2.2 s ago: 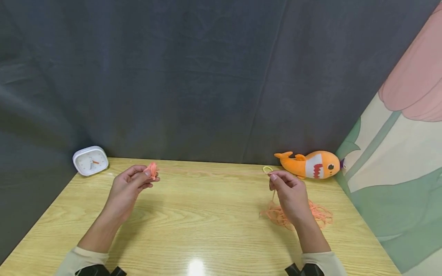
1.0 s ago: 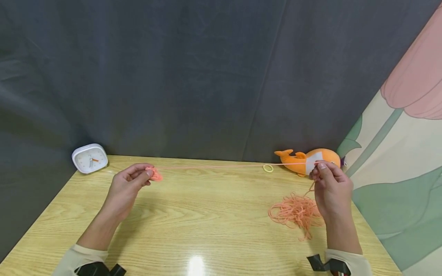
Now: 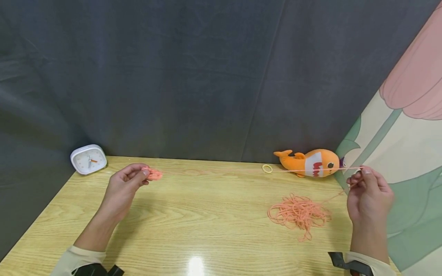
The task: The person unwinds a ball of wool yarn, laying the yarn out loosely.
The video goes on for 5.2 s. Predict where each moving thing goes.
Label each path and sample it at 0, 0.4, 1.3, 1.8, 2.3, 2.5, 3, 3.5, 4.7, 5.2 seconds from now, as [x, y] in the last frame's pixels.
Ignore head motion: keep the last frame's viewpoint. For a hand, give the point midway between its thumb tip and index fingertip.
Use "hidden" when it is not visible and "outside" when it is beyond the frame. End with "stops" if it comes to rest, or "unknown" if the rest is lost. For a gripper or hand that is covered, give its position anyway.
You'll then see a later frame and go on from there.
right hand: [366, 166] [377, 170] [352, 165] [283, 165] [237, 169] [223, 171] [194, 179] [179, 190] [241, 178] [267, 171]

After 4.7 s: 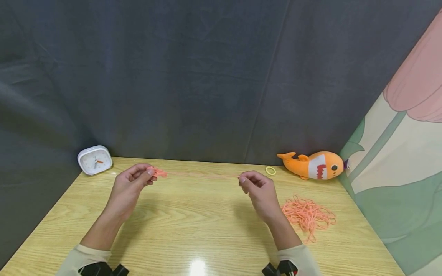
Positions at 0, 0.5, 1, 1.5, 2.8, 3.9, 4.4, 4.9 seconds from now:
orange wool yarn: [159, 173] [158, 172] [155, 172] [154, 172] [155, 170] [151, 168] [155, 171] [154, 171]
right hand: [244, 179] [271, 173] [297, 167] [316, 164] [362, 168] [385, 175] [374, 170] [312, 163]

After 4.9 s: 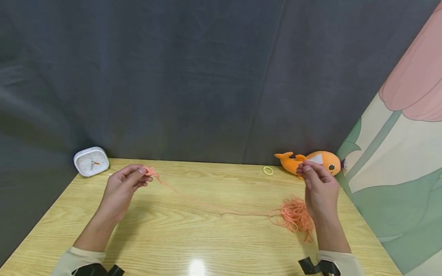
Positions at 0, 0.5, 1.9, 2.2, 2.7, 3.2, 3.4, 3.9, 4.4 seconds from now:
right hand: [309, 163] [240, 170] [184, 195] [207, 187] [240, 176] [266, 170] [276, 168] [302, 164] [334, 164]

